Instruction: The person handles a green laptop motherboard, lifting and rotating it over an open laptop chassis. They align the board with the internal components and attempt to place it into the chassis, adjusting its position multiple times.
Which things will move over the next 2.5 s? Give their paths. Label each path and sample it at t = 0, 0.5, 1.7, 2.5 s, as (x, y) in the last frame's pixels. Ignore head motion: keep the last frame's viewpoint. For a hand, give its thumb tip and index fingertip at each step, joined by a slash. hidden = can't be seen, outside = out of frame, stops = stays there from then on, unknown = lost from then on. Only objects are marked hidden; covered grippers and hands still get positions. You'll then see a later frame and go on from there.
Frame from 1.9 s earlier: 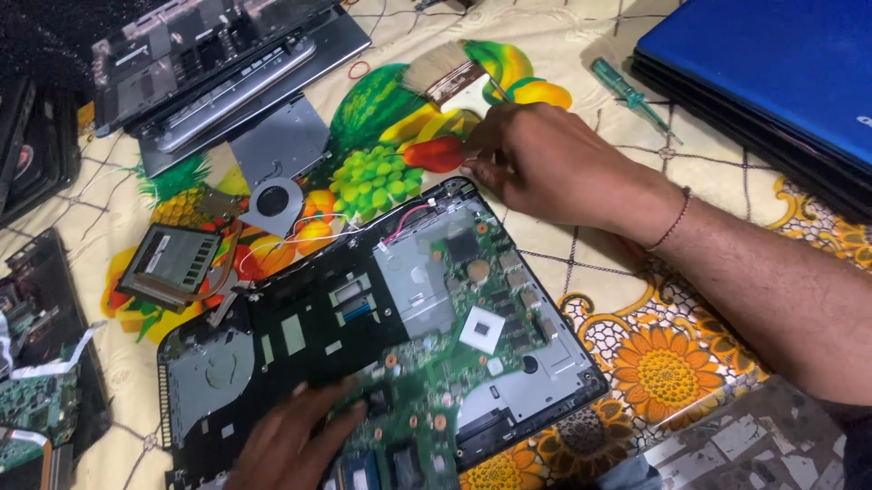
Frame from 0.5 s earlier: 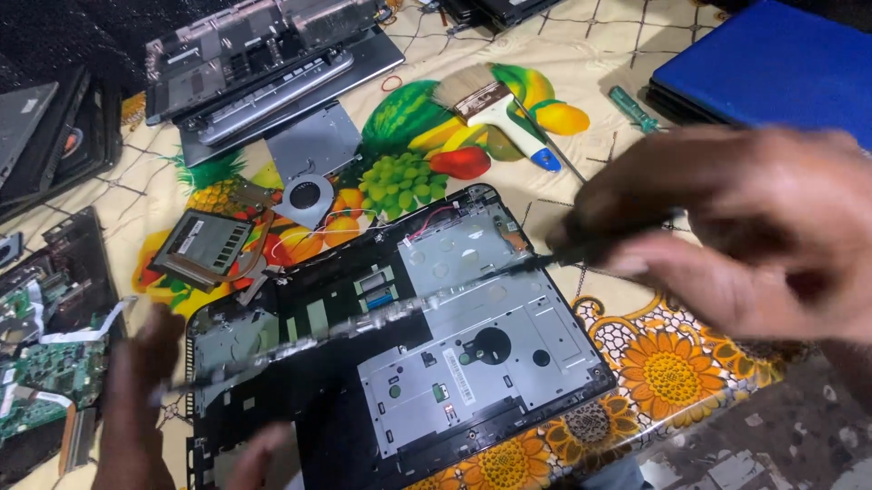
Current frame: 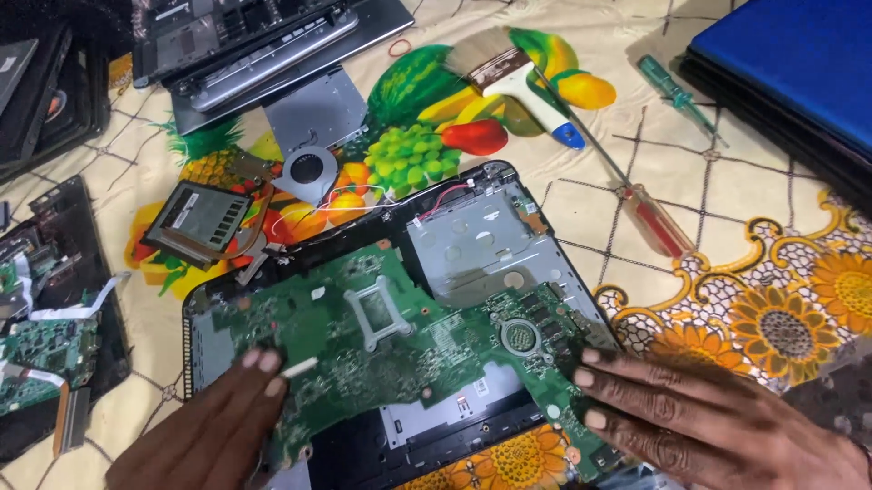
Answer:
green laptop motherboard: (425, 346) (435, 312) (451, 309) (439, 317)
left hand: (296, 486)/(286, 379) (307, 381)/(314, 340) (321, 380)/(329, 351) (320, 393)/(322, 364)
right hand: (652, 477)/(588, 418) (617, 433)/(575, 382) (646, 423)/(601, 371) (633, 419)/(594, 370)

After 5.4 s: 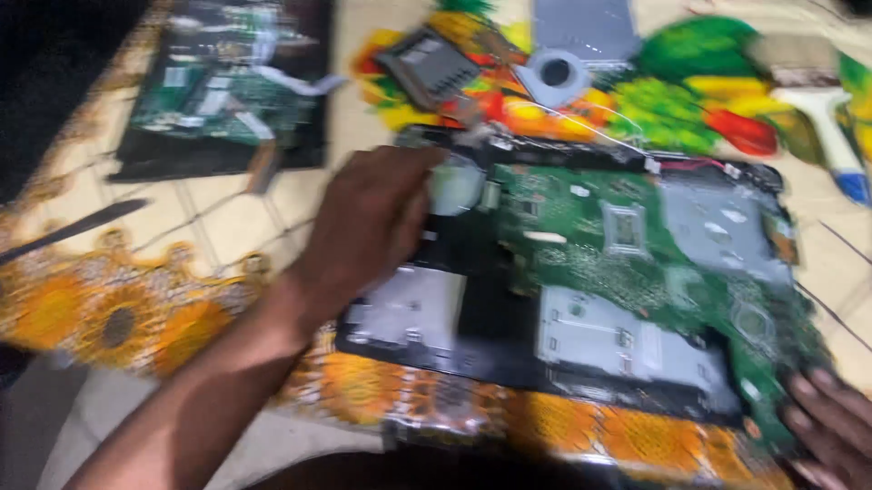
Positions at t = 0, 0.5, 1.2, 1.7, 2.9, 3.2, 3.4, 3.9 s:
green laptop motherboard: (654, 269) (653, 278) (664, 283) (653, 280) (647, 273) (636, 258) (637, 253) (641, 251)
left hand: (419, 190)/(442, 158) (436, 198)/(451, 177) (515, 274)/(500, 216) (493, 251)/(480, 216) (498, 247)/(484, 219) (487, 236)/(474, 205) (493, 234)/(478, 203) (501, 234)/(487, 202)
right hand: (826, 453)/(811, 382) (796, 489)/(816, 420) outside/(848, 422) outside/(864, 408) outside/(863, 382) (787, 466)/(831, 360) (780, 449)/(823, 354) (780, 461)/(819, 353)

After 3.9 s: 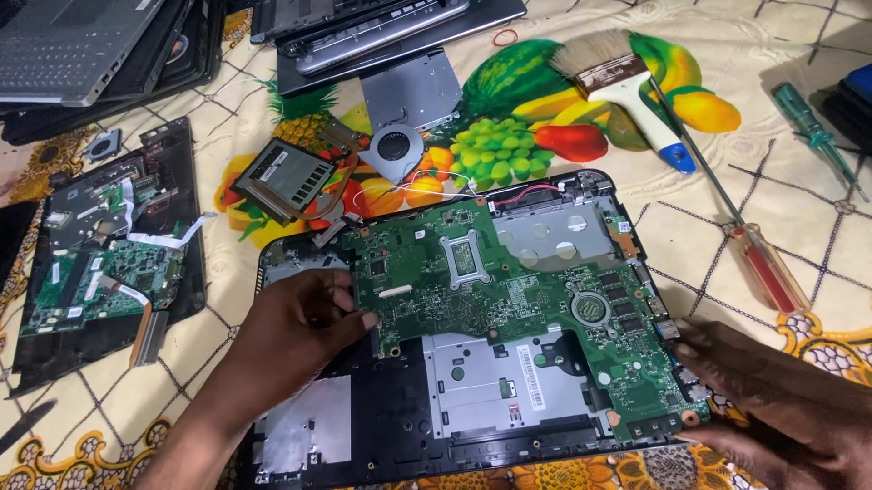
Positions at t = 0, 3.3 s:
green laptop motherboard: (501, 291) (520, 283)
left hand: (374, 319)/(361, 288) (355, 323)/(350, 278)
right hand: (697, 452)/(678, 338) (735, 416)/(721, 329)

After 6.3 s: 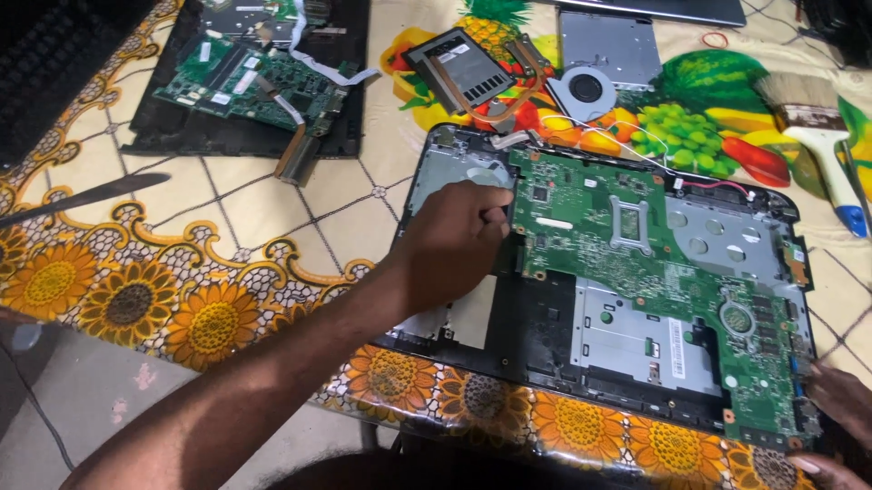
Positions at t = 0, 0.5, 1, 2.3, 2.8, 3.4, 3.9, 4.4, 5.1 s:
green laptop motherboard: (654, 272) (658, 264) (665, 264) (695, 270) (698, 277) (697, 280) (680, 280) (687, 281) (699, 277)
thin white wire: (606, 136) (606, 136) (606, 136) (606, 136) (606, 136) (606, 136) (606, 136) (606, 136) (638, 175)
left hand: (497, 216)/(472, 233) (506, 214)/(513, 189) (514, 217)/(517, 186) (529, 232)/(530, 201) (531, 239)/(532, 206) (537, 247)/(540, 216) (532, 223)/(543, 212) (530, 224)/(535, 209) (551, 230)/(549, 201)

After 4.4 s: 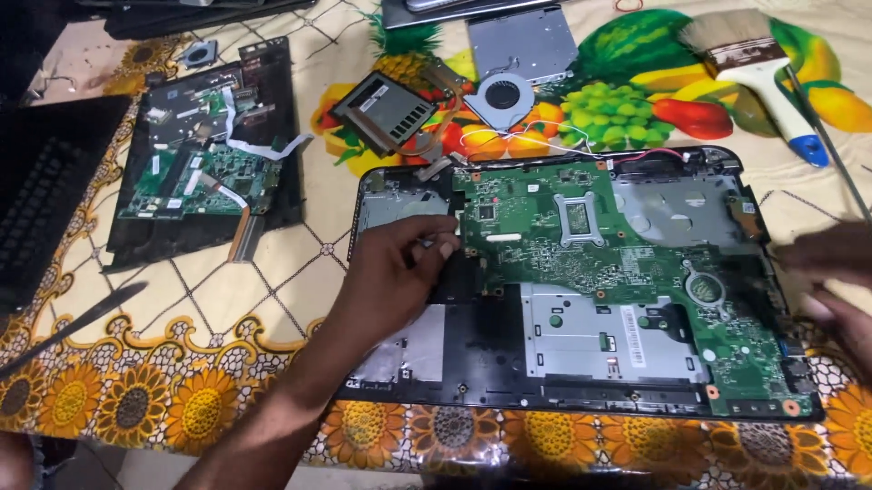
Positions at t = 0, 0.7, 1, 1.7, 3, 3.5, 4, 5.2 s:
green laptop motherboard: (613, 261) (612, 258) (613, 259) (611, 258) (619, 255) (627, 266) (644, 285) (665, 278)
thin white wire: (520, 139) (563, 162) (592, 76) (570, 122) stops
left hand: (451, 244)/(458, 227) (459, 249)/(458, 219) (463, 259)/(465, 225) (460, 259)/(466, 221) (449, 266)/(464, 218) (449, 258)/(462, 216) (458, 261)/(468, 226) (474, 272)/(484, 239)
right hand: (804, 279)/(786, 261) (645, 170)/(640, 165) (673, 135)/(658, 125) (664, 153)/(665, 113) (722, 369)/(775, 283) (725, 391)/(778, 304) (736, 416)/(790, 330) (828, 464)/(849, 368)

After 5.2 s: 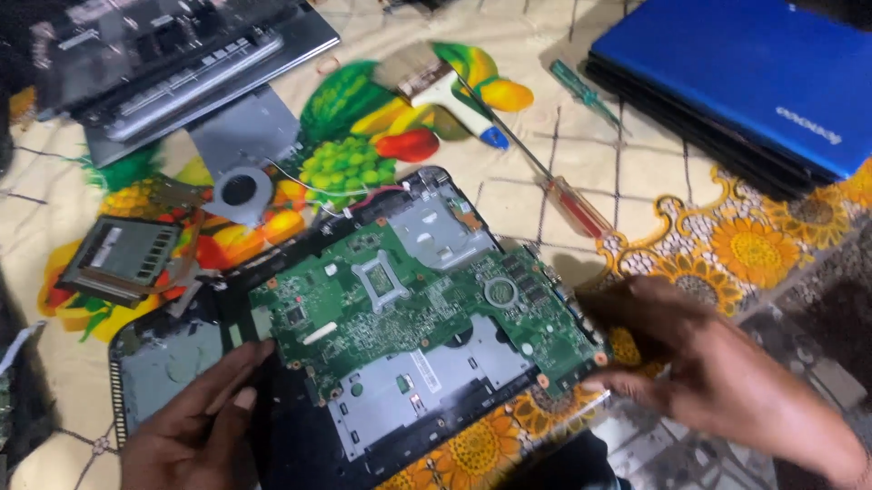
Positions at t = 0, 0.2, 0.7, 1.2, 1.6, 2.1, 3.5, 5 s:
left hand: (252, 391)/(254, 348) (253, 390)/(251, 354) (244, 388)/(238, 344) (221, 374)/(232, 326) (301, 347)/(259, 275) (336, 431)/(287, 291) (325, 418)/(288, 294) (325, 424)/(267, 290)
right hand: (590, 389)/(574, 301) (587, 395)/(574, 301) (594, 390)/(573, 312) (588, 390)/(572, 283) (588, 389)/(568, 279) (586, 386)/(571, 277) (618, 379)/(588, 270) (608, 385)/(589, 279)

